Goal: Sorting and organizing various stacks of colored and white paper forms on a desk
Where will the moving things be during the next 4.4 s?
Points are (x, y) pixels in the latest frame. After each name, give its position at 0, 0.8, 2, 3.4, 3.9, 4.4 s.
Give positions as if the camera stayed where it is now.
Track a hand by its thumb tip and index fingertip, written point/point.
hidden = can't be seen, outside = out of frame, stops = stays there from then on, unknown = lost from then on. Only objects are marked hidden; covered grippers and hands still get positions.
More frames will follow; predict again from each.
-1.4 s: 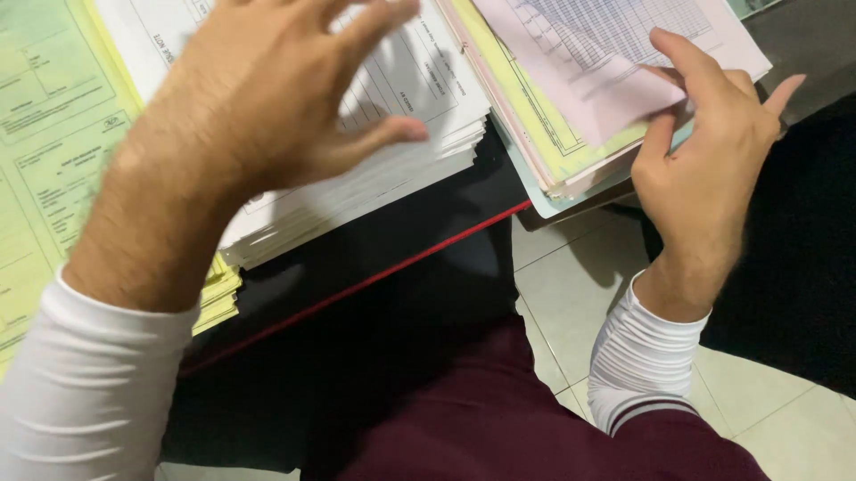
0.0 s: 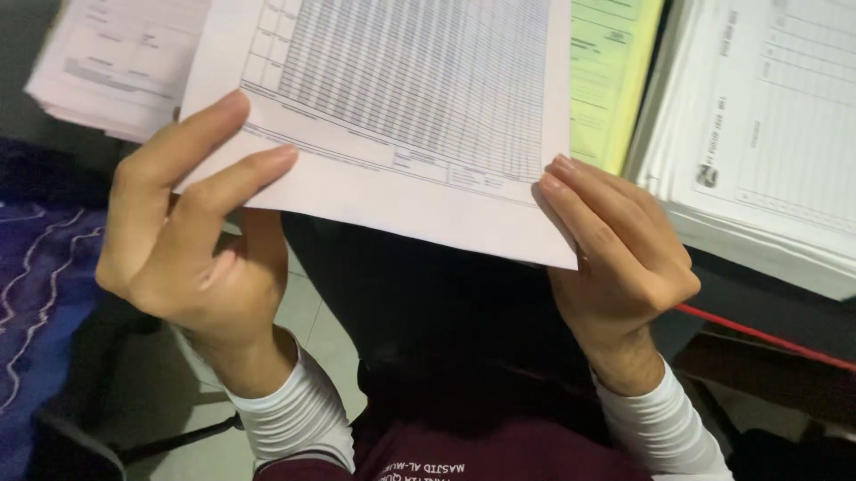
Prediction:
pink sheet with printed table: (395, 87) (204, 16) (205, 14) (255, 6) hidden hidden
left hand: (249, 146)/(287, 151) (125, 141)/(42, 43) (95, 114)/(46, 42) (256, 96)/(238, 100) (834, 371)/(854, 351) outside
right hand: (549, 188)/(549, 185) (391, 114)/(353, 103) (318, 181)/(330, 143) (441, 239)/(439, 198) outside outside

